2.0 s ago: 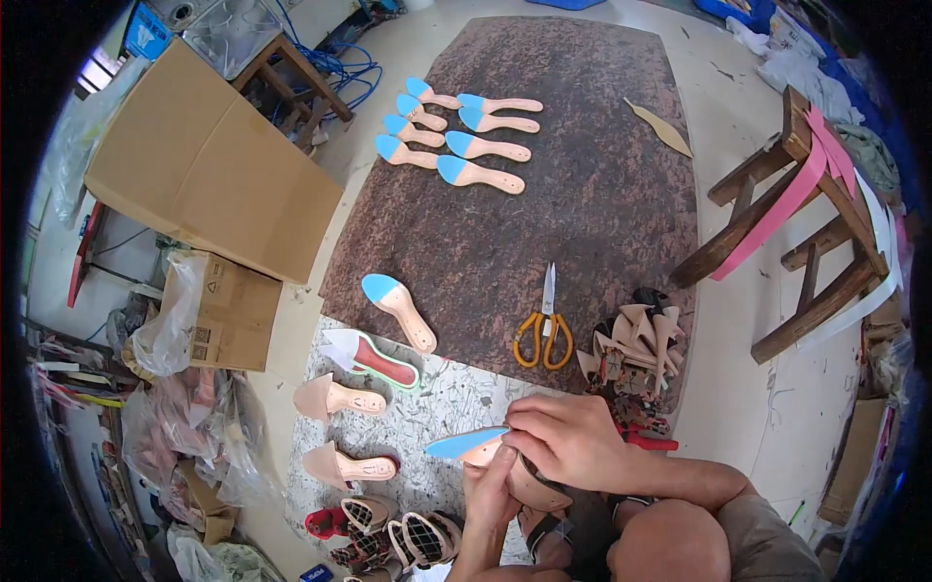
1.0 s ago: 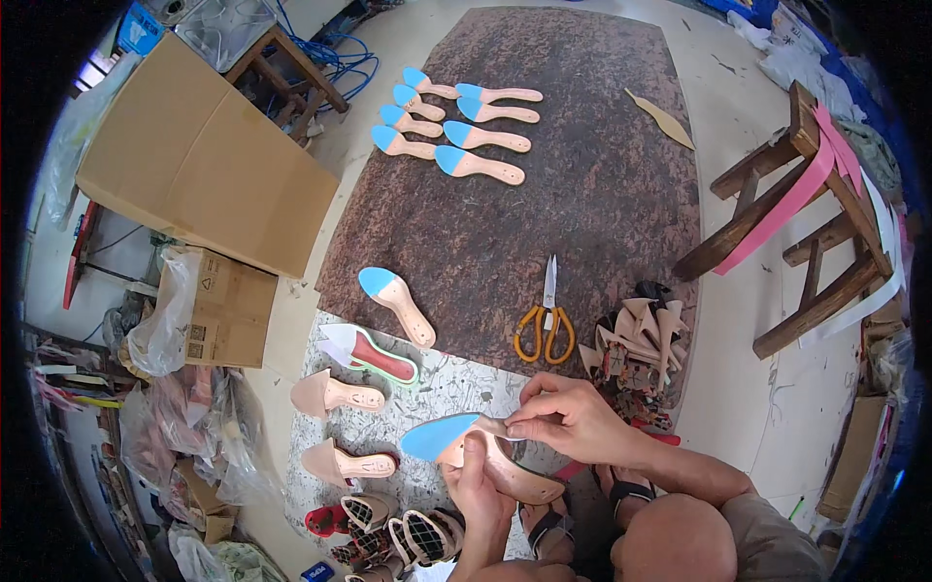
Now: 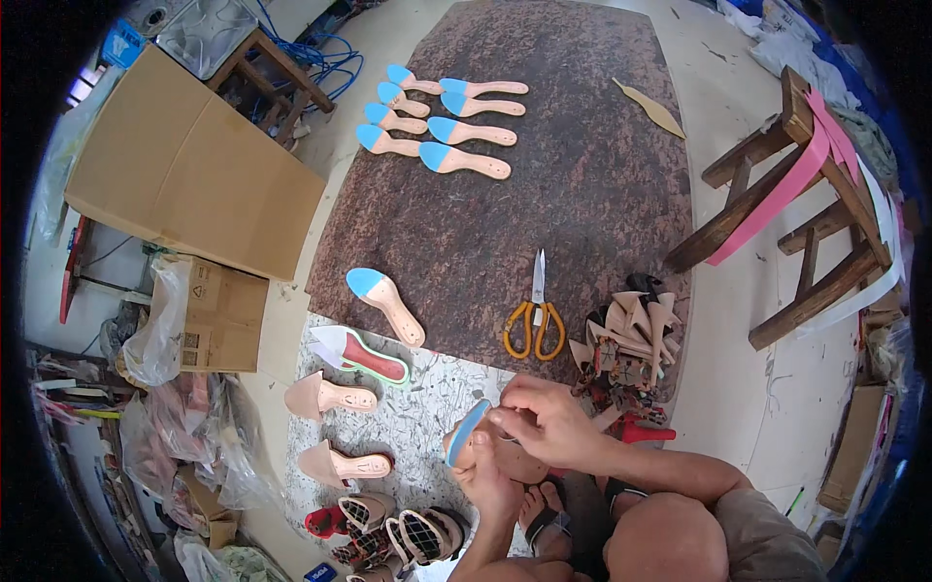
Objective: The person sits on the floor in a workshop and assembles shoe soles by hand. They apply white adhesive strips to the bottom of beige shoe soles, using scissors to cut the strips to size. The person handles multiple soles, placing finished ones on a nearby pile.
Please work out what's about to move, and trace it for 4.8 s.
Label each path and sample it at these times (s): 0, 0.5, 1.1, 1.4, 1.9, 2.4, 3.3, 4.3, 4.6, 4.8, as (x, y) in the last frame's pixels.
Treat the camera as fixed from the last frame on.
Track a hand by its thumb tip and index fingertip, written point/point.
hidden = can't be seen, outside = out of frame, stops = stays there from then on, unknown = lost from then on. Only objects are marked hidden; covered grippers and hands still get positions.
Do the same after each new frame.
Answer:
beige shoe sole with blue toe: (488, 445) (486, 441) (477, 437) (489, 419) (402, 412) (383, 415) (483, 390) (508, 406) (552, 456) (558, 458)
beige and white adhesive strip: hidden hidden hidden hidden (457, 435) (461, 444) (500, 398) (519, 417) (583, 444) (575, 447)
left hand: (480, 435)/(479, 421) (484, 429)/(473, 423) (490, 425)/(471, 399) (369, 450)/(408, 393) (404, 412)/(423, 408) (375, 412)/(393, 404) (491, 403)/(507, 405) (512, 435)/(463, 410) (543, 465)/(528, 456) (556, 470)/(538, 462)
right hand: (497, 421)/(505, 415) (505, 438)/(508, 430) (504, 446)/(508, 436) (502, 426)/(510, 426) (531, 473)/(515, 449) (528, 482)/(497, 456) (499, 387)/(510, 393) (569, 419)/(557, 411) (587, 463)/(606, 438) (587, 435)/(618, 417)

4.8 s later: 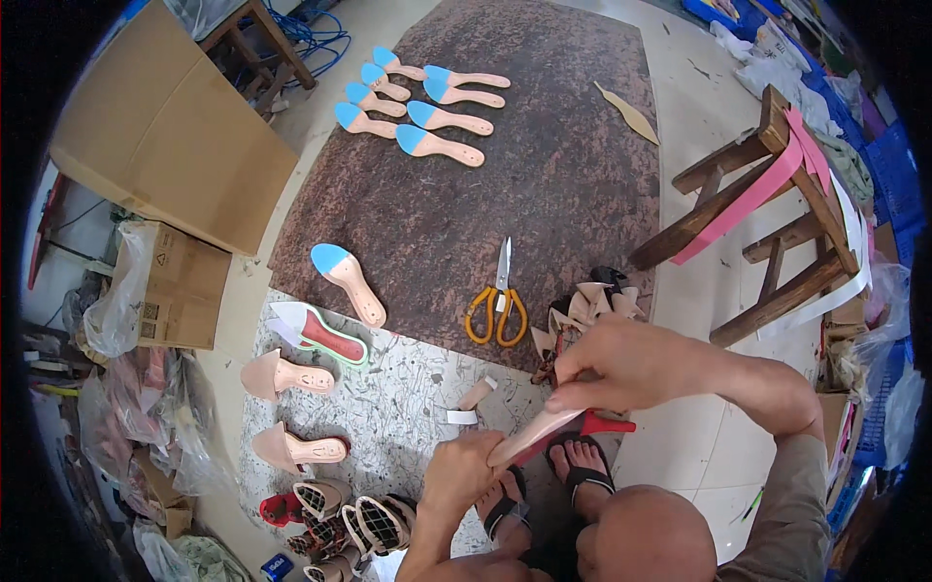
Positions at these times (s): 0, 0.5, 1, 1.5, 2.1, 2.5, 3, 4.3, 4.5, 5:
beige shoe sole with blue toe: (521, 439) (501, 462) (500, 456) (501, 457) (486, 450) (447, 435) (424, 437) (382, 425) (403, 416) (414, 417)
beige and white adhesive strip: (539, 429) (495, 408) (503, 419) (497, 421) (485, 423) (493, 423) (476, 433) (389, 395) (410, 385) (417, 397)
yellow-handled scissors: (499, 295) (499, 295) (499, 295) (499, 295) (499, 295) (499, 295) (499, 295) (474, 326) (498, 436) (499, 438)
left hand: (517, 455)/(498, 447) (504, 445)/(525, 450) (484, 425)/(501, 419) (477, 421)/(502, 416) (471, 419)/(485, 418) (456, 419)/(471, 411) (430, 418)/(438, 414) (372, 406)/(382, 391) (385, 403)/(394, 387) (406, 403)/(418, 392)
right hand: (555, 410)/(584, 396) (541, 388)/(536, 394) (529, 427)/(526, 422) (523, 440)/(518, 433) (512, 446)/(515, 437) (524, 433)/(511, 417) (521, 454)/(523, 447) (485, 349)/(501, 309) (490, 475)/(480, 415) (482, 468)/(483, 412)

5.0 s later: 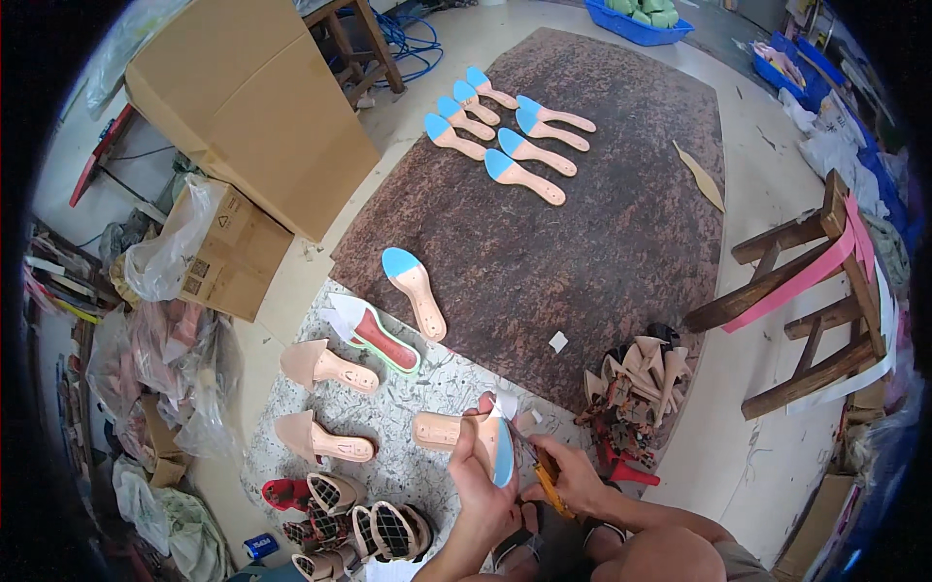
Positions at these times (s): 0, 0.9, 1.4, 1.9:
beige and white adhesive strip: (473, 416) (437, 401) (450, 401) (442, 402)
yellow-handled scissors: (545, 469) (530, 402) stops
left hand: (462, 420)/(475, 411) (463, 424)/(486, 430) (494, 430)/(505, 439) (467, 429)/(489, 428)
right hand: (518, 495)/(530, 442) (532, 431)/(543, 390) (528, 444)/(541, 438) (540, 444)/(529, 432)

